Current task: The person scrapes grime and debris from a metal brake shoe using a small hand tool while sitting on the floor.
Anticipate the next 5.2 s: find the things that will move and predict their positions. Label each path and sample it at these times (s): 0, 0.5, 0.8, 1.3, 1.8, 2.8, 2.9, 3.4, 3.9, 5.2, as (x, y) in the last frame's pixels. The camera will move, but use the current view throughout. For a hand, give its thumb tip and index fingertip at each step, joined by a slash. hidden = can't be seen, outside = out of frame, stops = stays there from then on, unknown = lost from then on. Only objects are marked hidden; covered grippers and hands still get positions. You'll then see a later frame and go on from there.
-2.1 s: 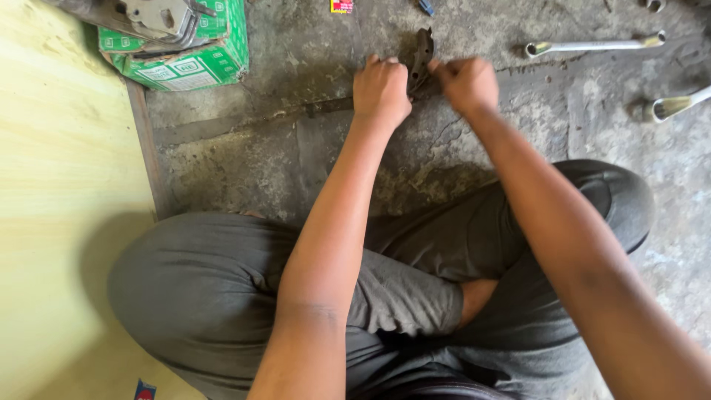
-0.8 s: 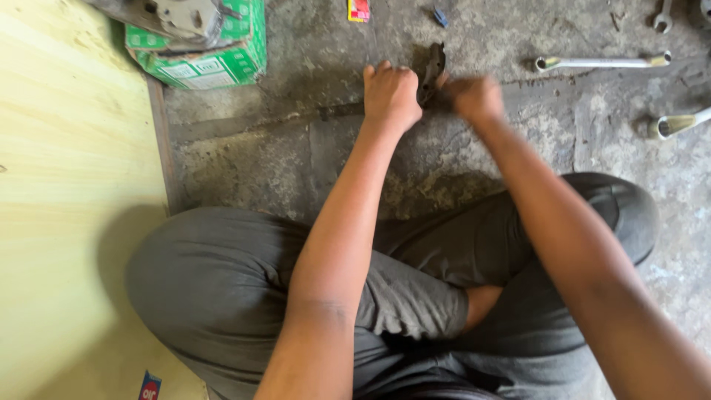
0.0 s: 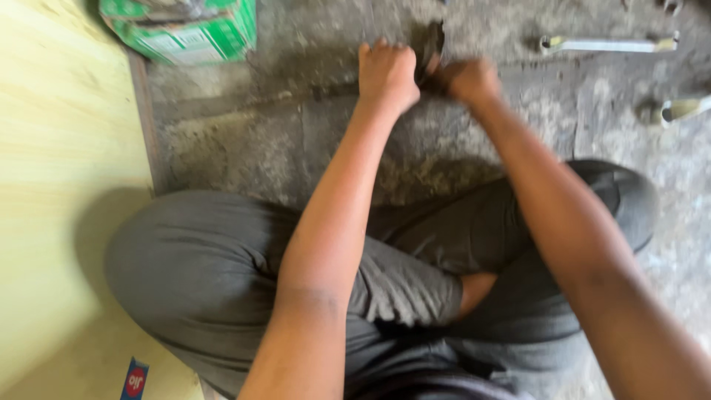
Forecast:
left hand: (411, 79)/(403, 71) (407, 78)/(402, 68) (407, 81)/(404, 70) (401, 80)/(403, 70) (398, 82)/(402, 72) (396, 81)/(395, 71) (395, 81)/(394, 73) (397, 80)/(400, 69) (394, 85)/(396, 76) (401, 82)/(404, 71)
right hand: (427, 65)/(438, 68) (424, 63)/(439, 76) (427, 66)/(445, 86) (433, 59)/(439, 73) (440, 47)/(455, 68) (429, 61)/(443, 65) (429, 58)/(440, 68) (427, 62)/(440, 69) (436, 57)/(452, 80) (433, 60)/(449, 77)

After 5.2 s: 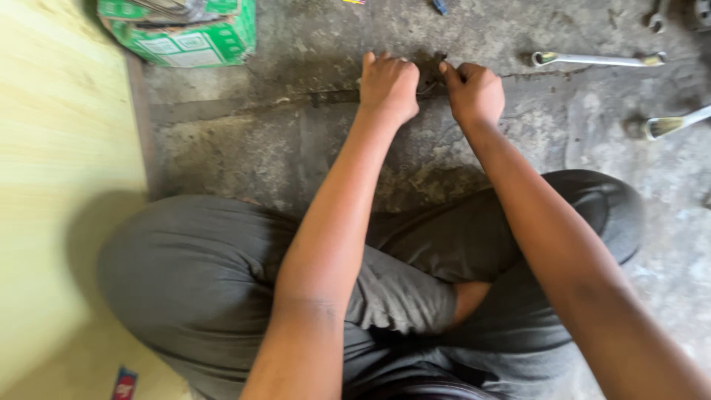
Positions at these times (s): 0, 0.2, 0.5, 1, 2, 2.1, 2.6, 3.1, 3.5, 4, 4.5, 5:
left hand: (405, 96)/(408, 86) (405, 96)/(410, 86) (405, 96)/(410, 89) (404, 94)/(409, 87) (408, 97)/(411, 88) (405, 97)/(410, 88) (406, 98)/(410, 88) (406, 98)/(410, 89) (406, 97)/(410, 89) (409, 97)/(410, 87) (406, 92)/(410, 85) (419, 106)/(409, 86)
right hand: (437, 76)/(452, 93) (436, 76)/(454, 95) (442, 75)/(454, 93) (435, 78)/(451, 98) (429, 78)/(446, 91) (433, 72)/(452, 92) (433, 80)/(450, 90) (433, 80)/(445, 92) (441, 74)/(454, 99) (436, 78)/(449, 96) (440, 82)/(447, 93) (497, 34)/(494, 65)

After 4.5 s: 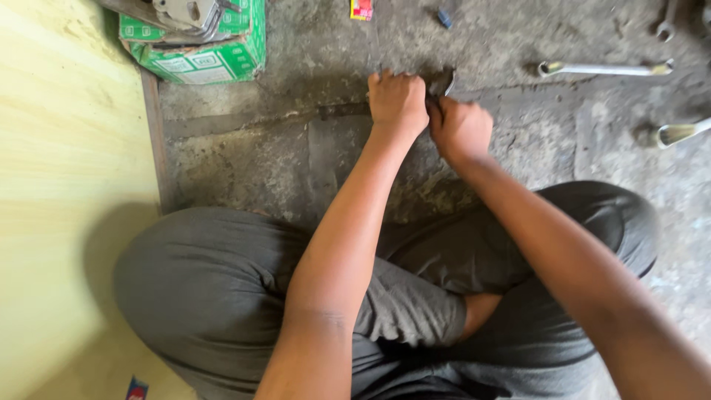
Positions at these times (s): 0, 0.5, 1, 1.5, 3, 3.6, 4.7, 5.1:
small dark scraping tool: hidden (500, 35) (480, 37) (415, 42) (407, 67) (388, 45) hidden hidden
left hand: (409, 99)/(413, 92) (423, 112)/(412, 93) (435, 56)/(422, 44) (420, 49)/(422, 45) (408, 78)/(406, 71) (392, 54)/(383, 49) (412, 84)/(399, 56) (408, 85)/(401, 65)
right hand: (443, 88)/(450, 99) (499, 41)/(497, 71) (483, 41)/(480, 32) (452, 74)/(443, 54) (439, 95)/(452, 74) (425, 106)/(440, 85) (427, 101)/(440, 91) (426, 100)/(438, 90)

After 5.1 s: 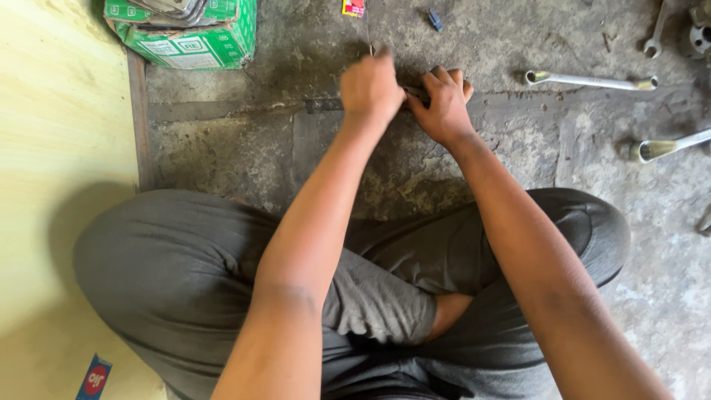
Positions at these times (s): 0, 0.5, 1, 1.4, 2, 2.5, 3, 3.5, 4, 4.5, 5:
curved metal brake shoe: (412, 92) (408, 92) (411, 91) (406, 93) (398, 89) (405, 90) (411, 93) (405, 94) stops
small dark scraping tool: hidden (378, 52) (382, 60) (386, 67) (374, 60) (386, 73) (398, 86) (394, 88) (389, 90) (372, 53) hidden
left hand: (391, 83)/(384, 63) (385, 71)/(376, 52) (390, 83)/(387, 65) (383, 73)/(380, 58) (372, 64)/(373, 62) (386, 73)/(382, 69) (389, 86)/(387, 84) (376, 83)/(379, 77) (377, 97)/(377, 87) (374, 56)/(365, 51) (378, 83)/(376, 78)

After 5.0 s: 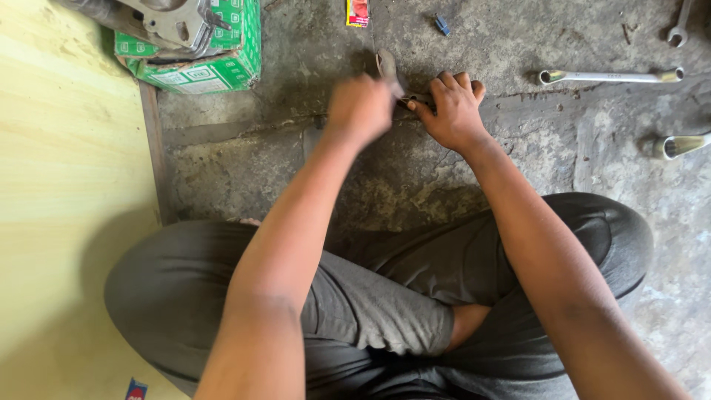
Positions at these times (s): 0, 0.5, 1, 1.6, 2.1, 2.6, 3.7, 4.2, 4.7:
left hand: (383, 91)/(381, 87) (391, 86)/(385, 84) (378, 86)/(376, 76) (382, 77)/(378, 79) (389, 92)/(381, 91) (387, 97)/(385, 92) (375, 94)/(371, 88) (381, 76)/(376, 71) (383, 78)/(377, 64)

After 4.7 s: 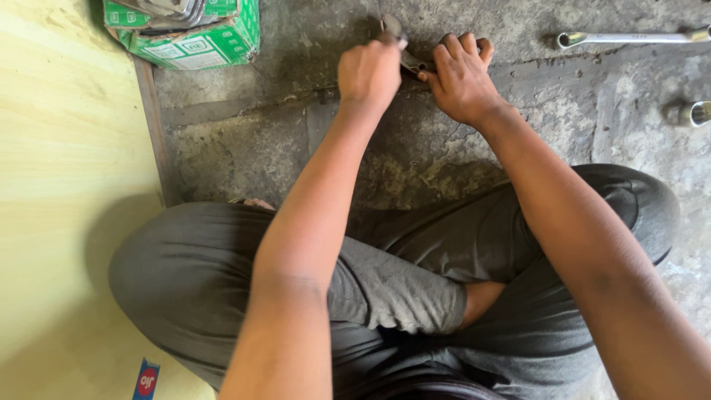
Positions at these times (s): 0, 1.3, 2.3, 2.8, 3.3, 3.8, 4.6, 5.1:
left hand: (383, 46)/(377, 32) (385, 50)/(384, 43) (393, 53)/(391, 45) (386, 50)/(382, 52) (383, 56)/(384, 53) (392, 48)/(388, 46) (366, 21)/(361, 12) (367, 28)/(363, 20)
right hand: (423, 75)/(434, 59) (428, 75)/(440, 50) (428, 75)/(441, 51) (430, 75)/(442, 49) (429, 75)/(442, 50) (426, 69)/(441, 46) (432, 71)/(438, 43) (435, 65)/(438, 41)

